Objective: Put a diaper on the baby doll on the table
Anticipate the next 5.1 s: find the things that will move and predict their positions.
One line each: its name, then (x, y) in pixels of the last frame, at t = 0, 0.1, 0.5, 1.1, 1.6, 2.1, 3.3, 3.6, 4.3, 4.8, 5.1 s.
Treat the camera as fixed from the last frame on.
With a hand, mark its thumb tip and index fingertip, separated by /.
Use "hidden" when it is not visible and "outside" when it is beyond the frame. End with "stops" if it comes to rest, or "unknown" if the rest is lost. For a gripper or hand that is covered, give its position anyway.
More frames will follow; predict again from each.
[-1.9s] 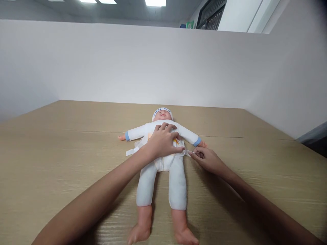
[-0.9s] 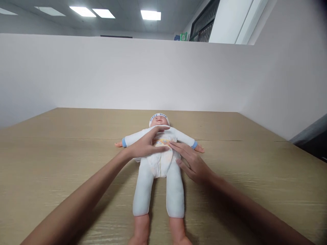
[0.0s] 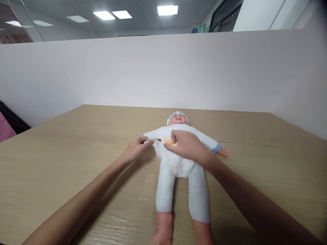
left hand: (155, 140)/(146, 149) (162, 138)/(154, 147) (167, 134)/(168, 140) (162, 137)/(161, 138) (177, 178)/(172, 177) (180, 173)/(171, 177) (176, 169)/(164, 159) (176, 166)/(164, 157) (175, 162)/(173, 165) (172, 161)/(164, 158) (165, 152)/(166, 143)
right hand: (167, 143)/(176, 143) (166, 143)/(176, 144) (170, 138)/(179, 145) (179, 138)/(180, 137) (195, 182)/(196, 180) (189, 182)/(189, 181) (189, 180)/(191, 177) (192, 174)/(198, 167) (192, 170)/(193, 171) (193, 172)/(194, 171) (205, 157)/(203, 154)

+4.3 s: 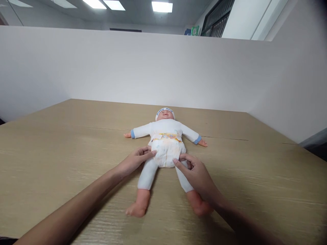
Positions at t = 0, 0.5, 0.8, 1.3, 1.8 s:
left hand: (159, 151)/(158, 155) (157, 151)/(151, 150) (152, 144)/(153, 136) (154, 151)/(163, 140) (148, 134)/(144, 127)
right hand: (175, 159)/(176, 161) (175, 161)/(177, 160) (185, 148)/(184, 145) (181, 154)/(175, 140) (185, 137)/(187, 128)

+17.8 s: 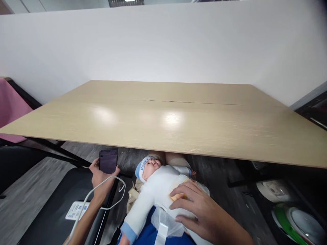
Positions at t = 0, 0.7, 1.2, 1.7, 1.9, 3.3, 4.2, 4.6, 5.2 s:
black smartphone with white cable: (108, 163) (110, 161) (112, 160) (112, 162) (112, 162) (120, 169) (120, 172) stops
left hand: (118, 166)/(97, 159) (120, 164)/(100, 157) (121, 163)/(102, 156) (121, 164)/(102, 157) (121, 165)/(102, 158) (121, 166)/(111, 159) (112, 154)/(110, 159) stops
right hand: (178, 218)/(173, 213) (190, 189)/(185, 194) unknown

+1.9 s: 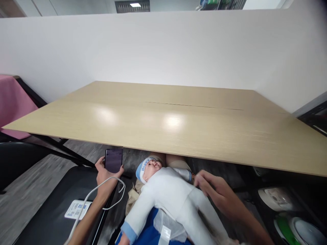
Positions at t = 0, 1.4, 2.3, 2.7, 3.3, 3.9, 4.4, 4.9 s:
black smartphone with white cable: (114, 162) (121, 168) (121, 171) stops
left hand: (122, 165)/(104, 157) (122, 166)/(113, 158) (115, 153)/(113, 159) stops
right hand: (198, 177)/(198, 190) (127, 163)/(129, 168) stops

